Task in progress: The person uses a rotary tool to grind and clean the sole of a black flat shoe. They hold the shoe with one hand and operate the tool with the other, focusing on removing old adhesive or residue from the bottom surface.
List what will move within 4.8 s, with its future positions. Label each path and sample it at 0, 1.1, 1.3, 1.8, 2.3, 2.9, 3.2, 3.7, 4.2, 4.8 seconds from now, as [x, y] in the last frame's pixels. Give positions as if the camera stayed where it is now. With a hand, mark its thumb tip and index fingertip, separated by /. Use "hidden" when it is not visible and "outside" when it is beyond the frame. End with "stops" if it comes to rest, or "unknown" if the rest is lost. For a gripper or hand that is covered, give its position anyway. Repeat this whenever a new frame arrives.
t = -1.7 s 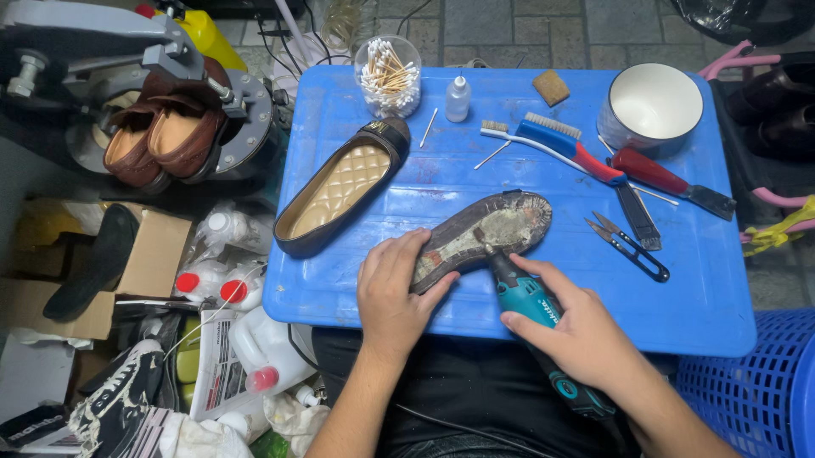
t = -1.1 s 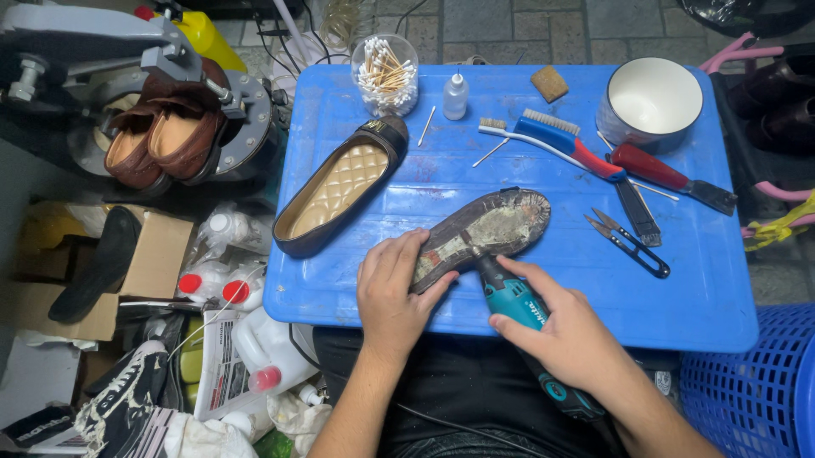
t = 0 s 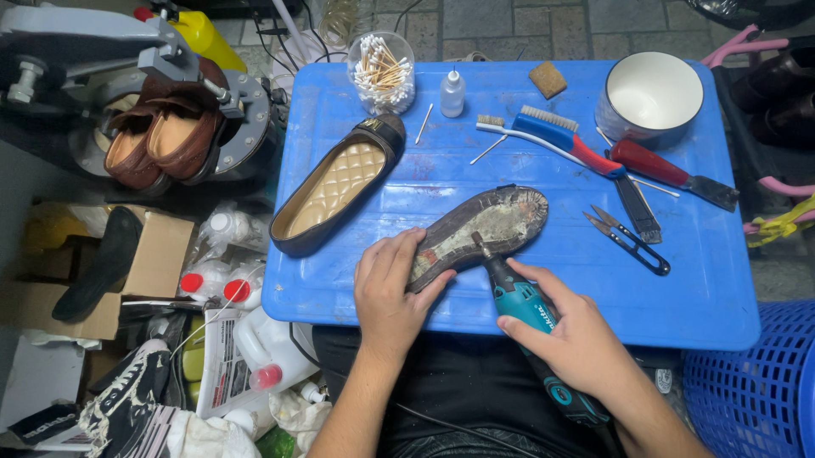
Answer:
right hand: [503, 323]/[510, 265] [503, 315]/[514, 254] [486, 328]/[492, 267] [499, 319]/[509, 257] [498, 322]/[509, 266] [499, 313]/[510, 251] [497, 317]/[505, 255] [497, 304]/[508, 236] [500, 313]/[513, 256] [502, 320]/[506, 262]

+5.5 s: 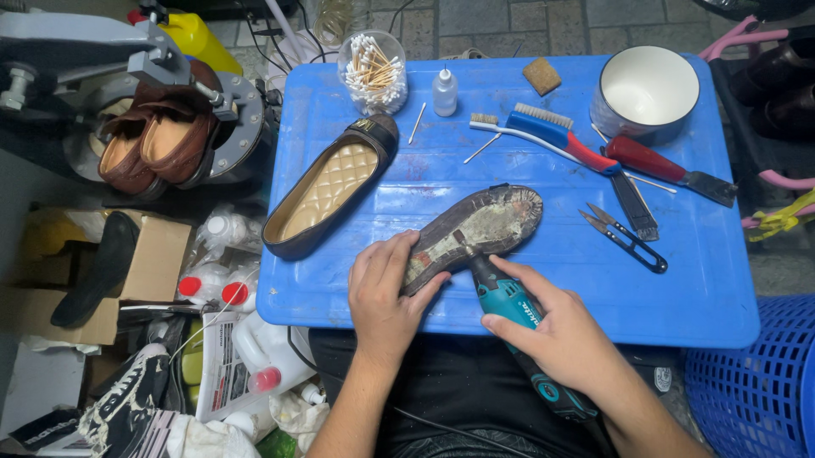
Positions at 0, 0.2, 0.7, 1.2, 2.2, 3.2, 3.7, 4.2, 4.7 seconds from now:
teal rotary tool: [521, 323] [535, 317] [528, 326] [514, 335] [500, 330] [495, 336] [504, 333] [522, 321] [538, 319]
right hand: [491, 325]/[495, 268] [502, 315]/[513, 255] [493, 324]/[503, 264] [486, 338]/[490, 279] [466, 330]/[475, 266] [461, 339]/[468, 275] [471, 333]/[479, 270] [491, 318]/[504, 262] [505, 314]/[517, 260]

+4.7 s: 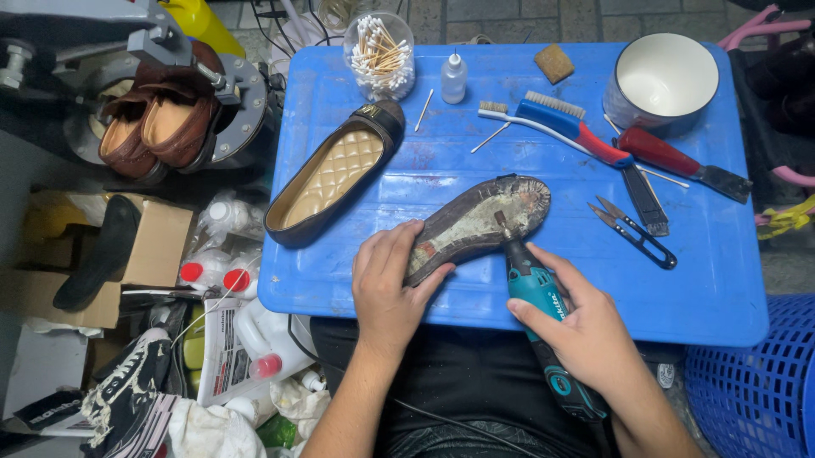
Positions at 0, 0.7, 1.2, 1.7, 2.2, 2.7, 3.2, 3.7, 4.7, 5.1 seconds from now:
teal rotary tool: [545, 312] [543, 319] [543, 315] [544, 314] [548, 309] [563, 301] [550, 298] [545, 295] [552, 307] [564, 298]
left hand: [451, 267]/[417, 224] [451, 265]/[417, 222] [453, 266]/[417, 224] [451, 265]/[416, 222] [453, 265]/[418, 221] [453, 265]/[418, 222] [454, 266]/[419, 221] [454, 268]/[420, 223] [439, 273]/[392, 221] [444, 287]/[420, 237]
right hand: [511, 306]/[525, 250] [513, 315]/[524, 257] [512, 311]/[527, 254] [512, 309]/[526, 251] [513, 302]/[528, 244] [531, 293]/[545, 238] [518, 290]/[529, 234] [515, 288]/[527, 234] [523, 311]/[534, 241] [538, 311]/[545, 239]

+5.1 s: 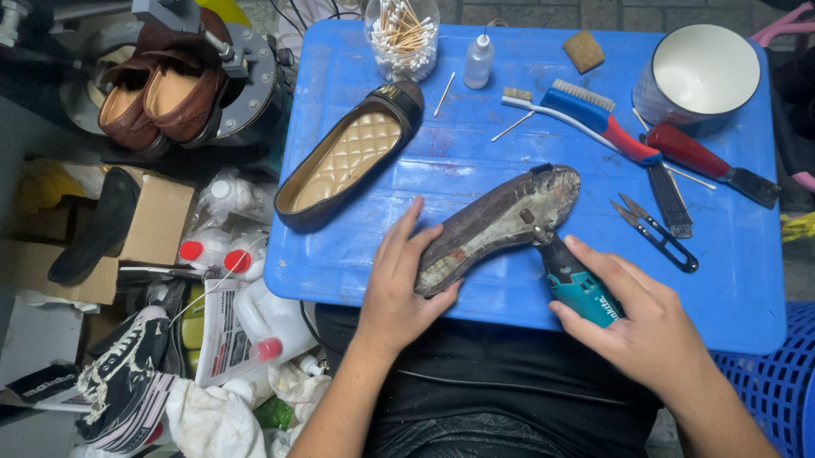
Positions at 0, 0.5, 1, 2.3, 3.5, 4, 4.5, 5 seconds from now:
teal rotary tool: [587, 300] [574, 299] [561, 299] [541, 306] [541, 310] [532, 316] [526, 320] [523, 321]
right hand: [557, 312]/[570, 237] [545, 305]/[565, 236] [534, 306]/[549, 237] [513, 313]/[526, 244] [510, 317]/[523, 245] [502, 322]/[516, 251] [494, 327]/[506, 256] [495, 330]/[505, 258]

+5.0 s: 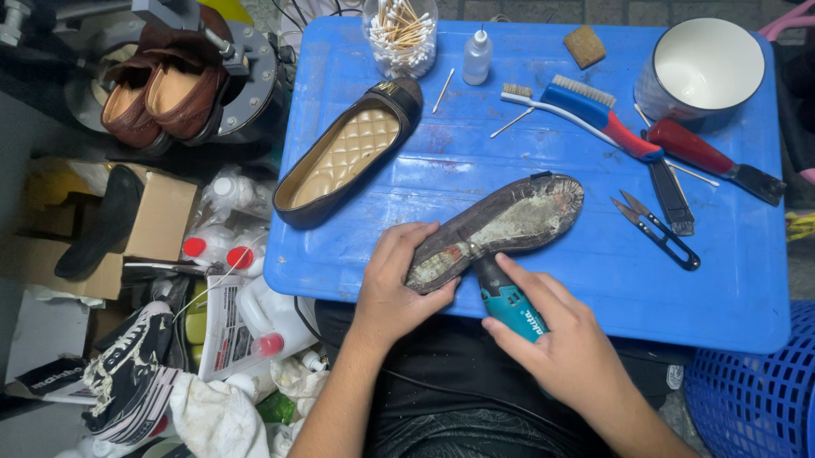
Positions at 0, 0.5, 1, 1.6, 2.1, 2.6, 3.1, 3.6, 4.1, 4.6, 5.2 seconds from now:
teal rotary tool: [520, 318] [558, 313] [530, 320] [512, 326] [522, 319] [507, 327] [508, 322] [492, 331] [499, 325] [484, 338] [502, 328]
left hand: [454, 281]/[434, 227] [441, 282]/[413, 220] [452, 286]/[445, 215] stops
right hand: [491, 327]/[502, 255] [528, 318]/[549, 247] [502, 331]/[510, 256] [485, 336]/[492, 262] [492, 327]/[510, 257] [478, 339]/[489, 261] [477, 329]/[495, 261] [465, 340]/[478, 269] [471, 331]/[489, 265] [458, 352]/[468, 282] [474, 334]/[491, 265]

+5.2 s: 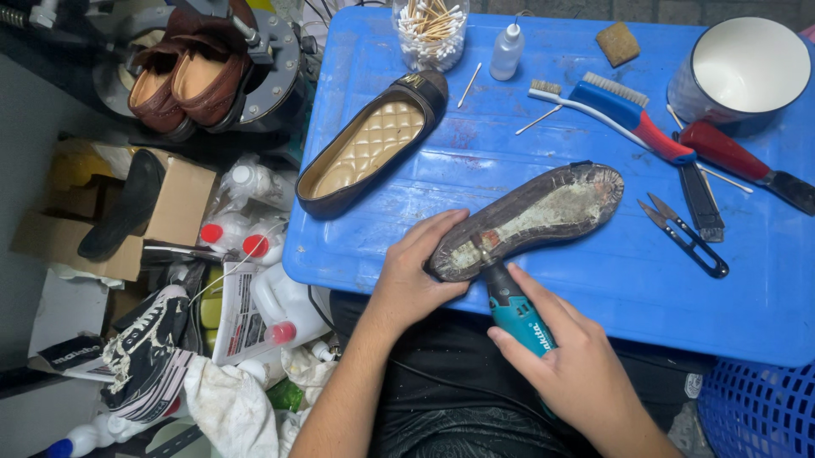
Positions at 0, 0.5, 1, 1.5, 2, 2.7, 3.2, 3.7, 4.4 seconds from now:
dark flat shoe with stripped sole: [526, 218] [528, 217] [527, 216] [526, 217] [526, 216] [525, 217] [525, 217] [490, 278] [467, 328]
teal rotary tool: [525, 331] [539, 324] [541, 323] [535, 326] [527, 329] [523, 331] [555, 328] [615, 353] [538, 379]
left hand: [468, 282]/[465, 211] [468, 280]/[467, 209] [468, 281]/[465, 211] [467, 281]/[464, 210] [468, 281]/[465, 210] [469, 280]/[464, 211] [483, 286]/[466, 211] [440, 317]/[448, 241] [455, 359]/[475, 294]
right hand: [495, 336]/[515, 265] [507, 330]/[530, 260] [509, 329]/[530, 254] [505, 332]/[527, 259] [499, 338]/[519, 266] [495, 341]/[511, 268] [528, 348]/[535, 267] [596, 382]/[592, 300] [527, 403]/[514, 331]

